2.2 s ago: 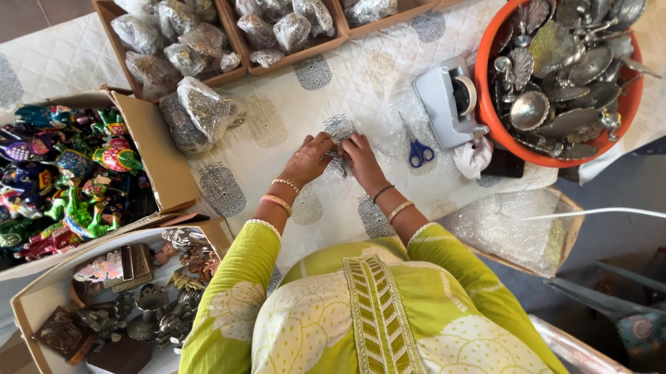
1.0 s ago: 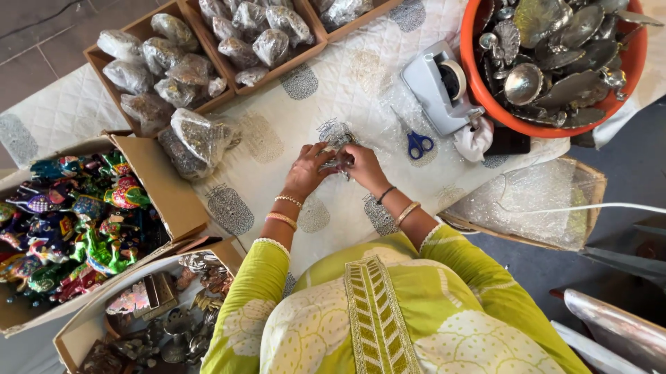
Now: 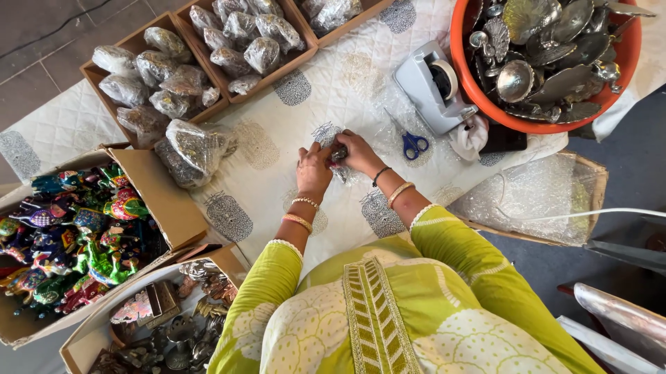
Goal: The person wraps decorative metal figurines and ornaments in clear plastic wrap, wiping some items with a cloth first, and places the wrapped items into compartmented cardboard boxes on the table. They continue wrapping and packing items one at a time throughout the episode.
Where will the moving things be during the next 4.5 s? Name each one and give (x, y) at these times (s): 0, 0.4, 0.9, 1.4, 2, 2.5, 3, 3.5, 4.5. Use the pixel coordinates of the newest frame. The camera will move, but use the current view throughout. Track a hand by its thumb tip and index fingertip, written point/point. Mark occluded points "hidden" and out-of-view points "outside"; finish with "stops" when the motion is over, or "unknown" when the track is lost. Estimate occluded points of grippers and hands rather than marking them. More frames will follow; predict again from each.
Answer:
left hand: (325, 165)/(332, 154) (326, 164)/(330, 158) (325, 165)/(330, 158) (326, 167)/(330, 159) (327, 172)/(333, 164) (326, 171)/(333, 162) (326, 173)/(333, 162) (327, 170)/(333, 159) (320, 167)/(314, 154)
right hand: (334, 167)/(335, 148) (352, 192)/(347, 172) (345, 174)/(337, 166) (346, 174)/(339, 171) (343, 169)/(340, 150) (353, 149)/(349, 143) (343, 170)/(340, 159) (342, 161)/(333, 149) (337, 169)/(329, 158)

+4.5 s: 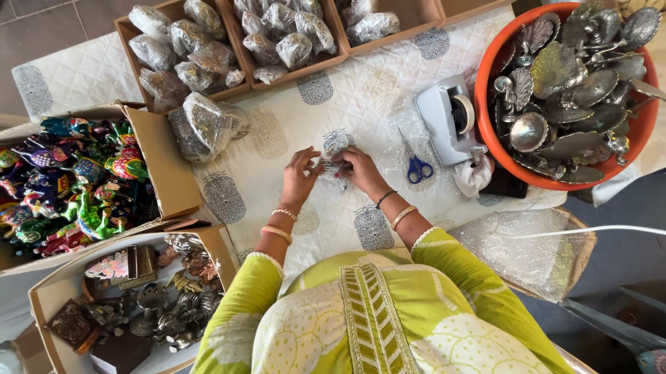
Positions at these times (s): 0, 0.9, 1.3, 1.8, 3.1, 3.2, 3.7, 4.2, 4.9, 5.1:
left hand: (323, 167)/(320, 153) (330, 171)/(323, 159) (335, 177)/(327, 160) (335, 177)/(330, 159) (331, 173)/(337, 162) (332, 173)/(337, 162) (333, 172)/(337, 161) (329, 166)/(332, 159) (326, 165)/(326, 160) (326, 164)/(327, 159)
right hand: (339, 172)/(334, 160) (337, 167)/(336, 159) (338, 167)/(336, 160) (340, 166)/(336, 159) (344, 184)/(337, 157) (345, 184)/(339, 155) (345, 174)/(341, 157) (341, 172)/(340, 155) (481, 138)/(484, 135) (477, 138)/(481, 137)

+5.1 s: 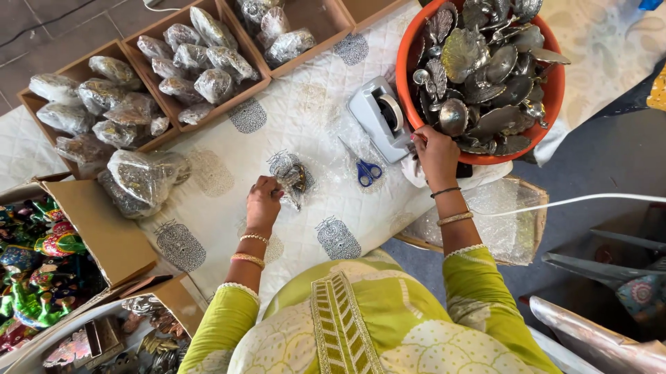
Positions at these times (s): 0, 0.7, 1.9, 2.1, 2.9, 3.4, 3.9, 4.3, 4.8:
left hand: (280, 191)/(279, 186) (280, 192)/(279, 187) (283, 192)/(282, 188) (284, 192)/(283, 189) (286, 194)/(284, 191) (287, 196)/(285, 190) (287, 196)/(285, 189) (283, 194)/(279, 185) (291, 199)/(289, 187)
right hand: (413, 136)/(418, 134) (412, 141)/(414, 140) (416, 156)/(417, 155) (413, 160)/(416, 158) (294, 193)/(293, 187) (294, 194)/(300, 179) (299, 193)/(302, 180) (314, 179)/(316, 172) (310, 198)/(292, 184)

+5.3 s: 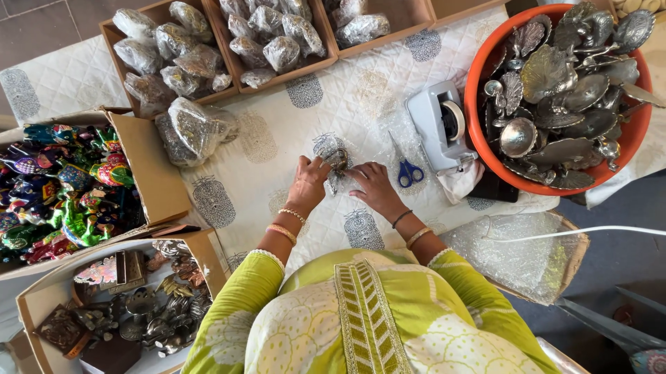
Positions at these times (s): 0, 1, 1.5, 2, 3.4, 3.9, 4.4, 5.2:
right hand: (349, 195)/(347, 172) (337, 184)/(332, 176) (340, 187)/(337, 185) (335, 177)/(336, 169) (347, 150)/(349, 146) (350, 143)/(353, 140) (480, 155)/(479, 154) (473, 156)/(473, 155)

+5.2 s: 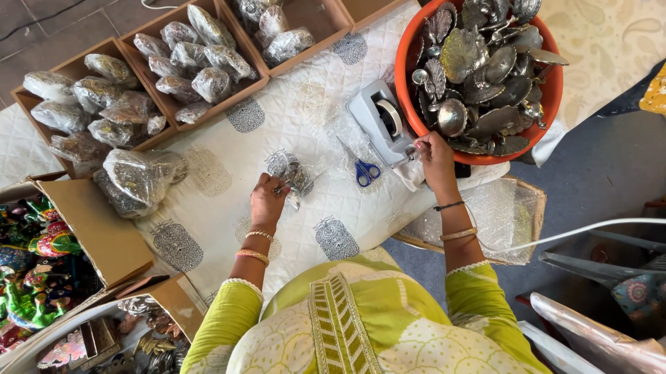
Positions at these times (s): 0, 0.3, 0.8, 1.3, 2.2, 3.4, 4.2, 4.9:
left hand: (289, 189)/(284, 185) (288, 190)/(283, 185) (290, 191)/(284, 185) (291, 191)/(285, 187) (291, 194)/(286, 186) (290, 195)/(286, 183) (291, 195)/(291, 174) (290, 197)/(299, 178)
right hand: (418, 143)/(417, 142) (420, 152)/(427, 141) (413, 158)/(414, 158) (324, 198)/(324, 195) (288, 189)/(292, 183) (294, 191)/(293, 175) (309, 180)/(301, 170) (288, 167)/(288, 163)

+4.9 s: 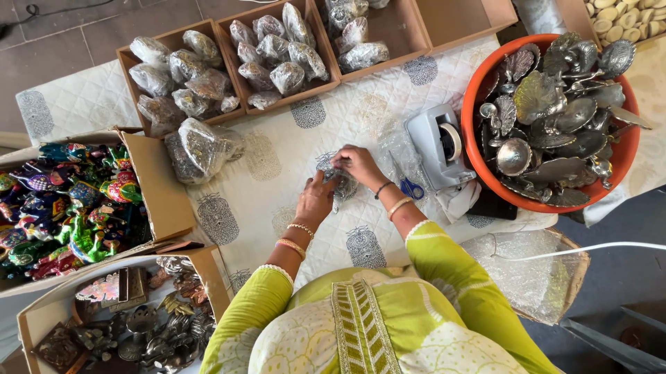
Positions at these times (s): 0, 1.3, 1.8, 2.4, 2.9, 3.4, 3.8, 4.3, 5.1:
right hand: (333, 167)/(334, 163) (353, 174)/(355, 168) (350, 175)/(345, 168) (344, 173)/(342, 167) (349, 170)/(348, 168) (345, 175)/(344, 167) (350, 173)/(348, 167) (350, 175)/(345, 167) (341, 185)/(340, 173)

